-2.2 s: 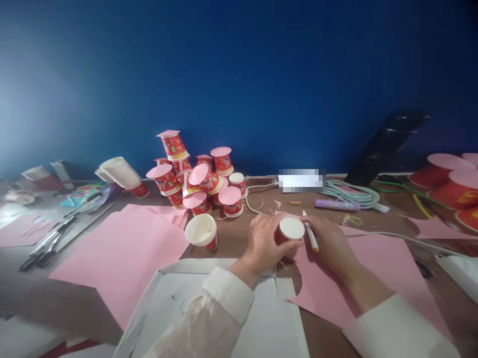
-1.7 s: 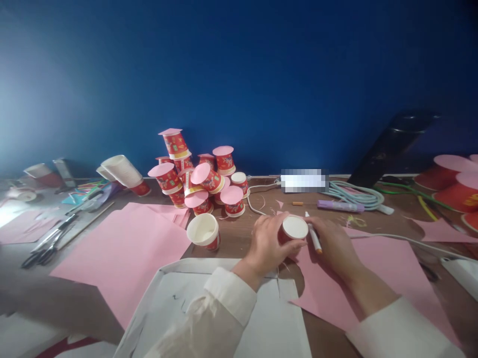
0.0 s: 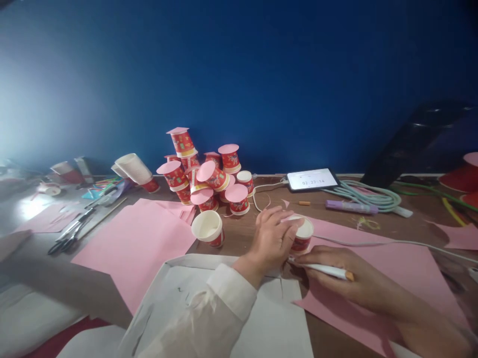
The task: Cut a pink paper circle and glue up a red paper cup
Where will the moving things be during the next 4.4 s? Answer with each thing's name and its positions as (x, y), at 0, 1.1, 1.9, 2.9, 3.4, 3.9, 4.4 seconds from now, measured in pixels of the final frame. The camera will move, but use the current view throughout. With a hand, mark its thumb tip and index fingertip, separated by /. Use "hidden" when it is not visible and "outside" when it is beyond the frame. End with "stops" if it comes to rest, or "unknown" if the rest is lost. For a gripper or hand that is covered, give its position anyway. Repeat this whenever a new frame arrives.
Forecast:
white marker with orange end: (326, 270) (323, 268) (337, 254) (341, 229) (336, 223) (320, 211) (294, 208)
left hand: (295, 227)/(303, 222) (305, 233)/(303, 223) (303, 232)/(304, 224) (302, 232)/(303, 223) (302, 232)/(304, 223) (304, 233)/(304, 223) (305, 234)/(305, 223)
right hand: (307, 270)/(289, 269) (305, 264)/(290, 255) (317, 253)/(310, 253) (323, 228)/(322, 236) (316, 222)/(322, 238) (303, 215)/(308, 225) (282, 215)/(288, 218)

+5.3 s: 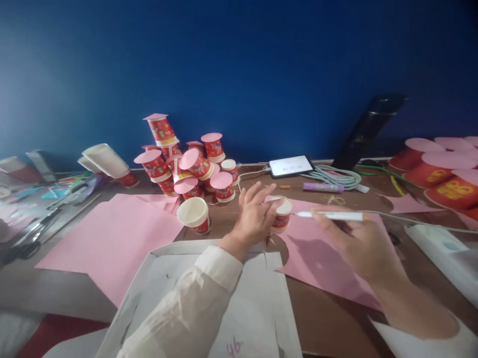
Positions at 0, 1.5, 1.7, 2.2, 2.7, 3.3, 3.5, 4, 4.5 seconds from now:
red paper cup with white base: (281, 214) (283, 212) (283, 212) (281, 215) (282, 215) (281, 216) (281, 216) (267, 184) (261, 177)
white marker with orange end: (335, 216) (264, 240) (265, 242) (280, 255) (283, 257) (335, 207) (328, 212) (324, 208) (325, 208)
left hand: (275, 205)/(284, 204) (280, 204)/(287, 201) (280, 204)/(286, 202) (280, 205)/(287, 201) (280, 206)/(287, 202) (286, 213)/(288, 203) (287, 217)/(290, 202) (272, 182)/(266, 163) (266, 173)/(257, 159)
right hand: (315, 213)/(308, 212) (265, 240)/(261, 232) (267, 243)/(262, 232) (277, 250)/(270, 237) (280, 252)/(274, 240) (328, 199)/(325, 190) (319, 206)/(315, 198) (314, 204)/(310, 197) (316, 204)/(312, 195)

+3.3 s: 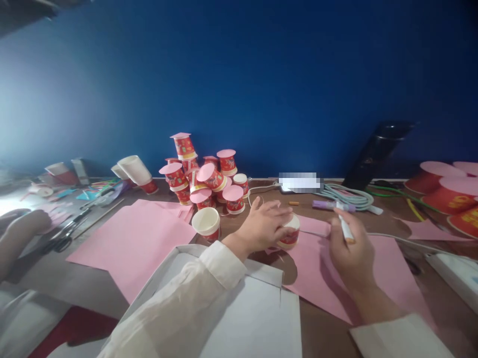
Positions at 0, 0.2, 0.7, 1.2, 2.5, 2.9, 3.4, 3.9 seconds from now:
red paper cup with white base: (289, 231) (289, 231) (276, 199) (271, 191) stops
white marker with orange end: (344, 226) (338, 230) (333, 226) (334, 226) (342, 229) (341, 229) (353, 224) (341, 218)
pink paper sheet with curved cutouts: (329, 273) (329, 273) (329, 273) (329, 273) (329, 273) (329, 273) (331, 262) (332, 261)
left hand: (294, 228)/(297, 219) (295, 232)/(298, 217) (281, 197)/(276, 178) (275, 188)/(267, 174) unknown
right hand: (337, 217)/(334, 208) (327, 224)/(324, 216) (323, 221)/(319, 214) (325, 221)/(321, 212) (331, 224)/(328, 213) (329, 224)/(326, 214) (338, 223)/(349, 207) (336, 226)/(350, 215)

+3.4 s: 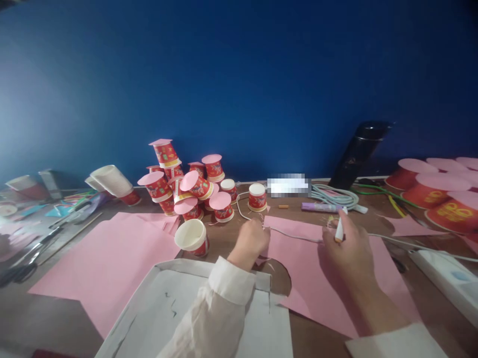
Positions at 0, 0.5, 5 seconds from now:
pink paper sheet with curved cutouts: (321, 273) (322, 274) (283, 193)
left hand: (266, 230)/(263, 231) (264, 230)/(265, 236) (272, 206)/(272, 202)

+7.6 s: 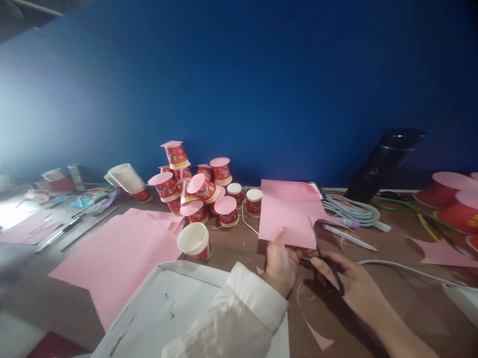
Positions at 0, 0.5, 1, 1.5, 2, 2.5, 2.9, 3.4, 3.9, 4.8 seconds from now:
black-handled scissors: (323, 258) (323, 258) (323, 258) (323, 258) (323, 258) (323, 259) (323, 260) (314, 261) (311, 262) (316, 260)
left hand: (283, 227)/(291, 224) (283, 227)/(289, 222) (283, 227)/(287, 224) (282, 228)/(286, 227) (280, 228)/(285, 228) (281, 227)/(284, 226) stops
right hand: (308, 262)/(306, 259) (309, 259)/(307, 259) (310, 260)/(307, 260) (310, 259)/(306, 261) (309, 264)/(309, 266) (310, 262)/(312, 272) (309, 263)/(307, 264) (301, 277)/(298, 262) (297, 278)/(293, 264) (302, 267)/(299, 264)

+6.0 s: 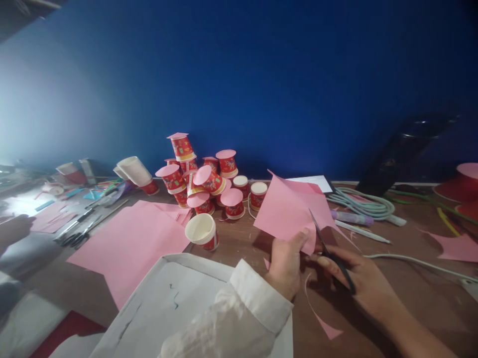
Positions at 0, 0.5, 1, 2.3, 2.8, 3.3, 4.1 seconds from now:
pink paper sheet with curved cutouts: (294, 210) (305, 213) (306, 213) stops
left hand: (310, 227)/(311, 230) (297, 217)/(294, 214) (298, 215)/(295, 219) (298, 216)/(297, 220) (299, 216)/(296, 222) (300, 215)/(297, 220) (302, 214)/(296, 216)

